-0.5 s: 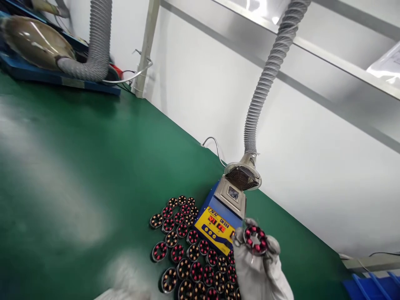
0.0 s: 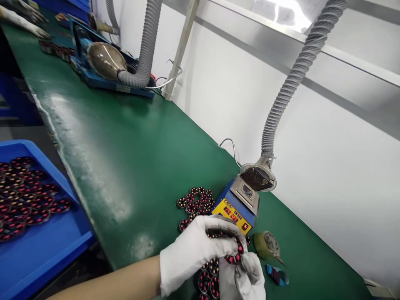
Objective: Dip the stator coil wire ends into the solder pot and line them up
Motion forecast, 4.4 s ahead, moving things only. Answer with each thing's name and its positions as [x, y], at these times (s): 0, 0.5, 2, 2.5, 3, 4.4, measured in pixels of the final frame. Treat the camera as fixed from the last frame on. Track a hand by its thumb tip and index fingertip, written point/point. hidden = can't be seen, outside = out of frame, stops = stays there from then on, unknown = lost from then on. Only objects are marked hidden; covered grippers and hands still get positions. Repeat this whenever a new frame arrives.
stator with red coils: [233, 251] [225, 262] outside hidden hidden hidden
stator with red coils: hidden hidden hidden [181, 222] [284, 239] [269, 228]
left hand: [248, 250]/[247, 241] [234, 266]/[239, 246] outside [177, 236]/[183, 228] [293, 241]/[296, 240] [276, 226]/[283, 233]
right hand: [236, 267]/[231, 265] [243, 258]/[230, 275] unknown

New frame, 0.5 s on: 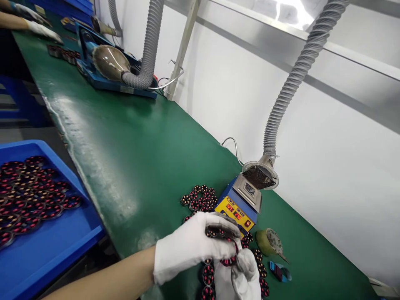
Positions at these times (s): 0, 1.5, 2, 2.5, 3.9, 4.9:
stator with red coils: [229, 253] outside hidden hidden hidden hidden
stator with red coils: hidden hidden [185, 218] [285, 233] [271, 222] [269, 223]
left hand: [238, 255]/[241, 238] outside [181, 231]/[187, 224] [294, 233]/[297, 233] [278, 219]/[285, 226] [279, 216]/[281, 217]

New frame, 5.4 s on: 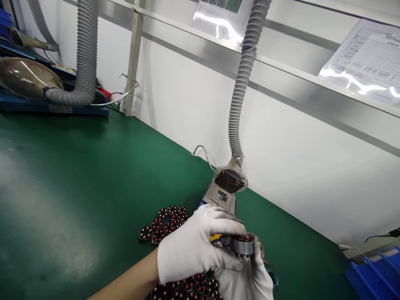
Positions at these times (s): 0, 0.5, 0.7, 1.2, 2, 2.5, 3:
left hand: [248, 278]/[252, 241] [256, 284]/[258, 245] [252, 251]/[249, 251] [236, 237]/[234, 234] [231, 242]/[239, 234] [245, 234]/[248, 227] [239, 229]/[234, 223]
right hand: [256, 235]/[235, 229] [260, 245]/[236, 236] [256, 246]/[240, 239] [254, 246]/[239, 233] [259, 250]/[243, 230] [225, 247]/[237, 250] unknown

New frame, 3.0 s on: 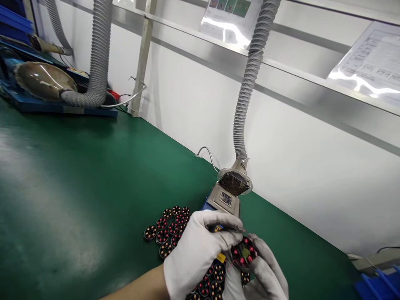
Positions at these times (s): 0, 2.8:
stator with red coils: [244, 253] [250, 209]

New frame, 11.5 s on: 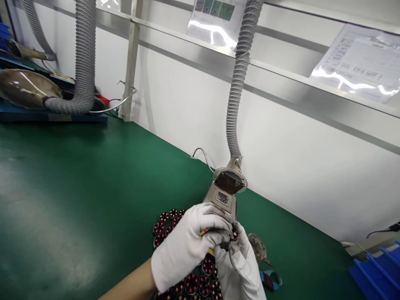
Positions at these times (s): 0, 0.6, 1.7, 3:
stator with copper coils: [231, 235] [232, 237] [227, 242] [232, 243]
left hand: [228, 231]/[234, 238] [240, 237]/[238, 237] [235, 231]/[231, 231] [236, 231]/[232, 216]
right hand: [235, 241]/[231, 222] [242, 236]/[230, 223] [240, 238]/[229, 226] [222, 241]/[241, 246]

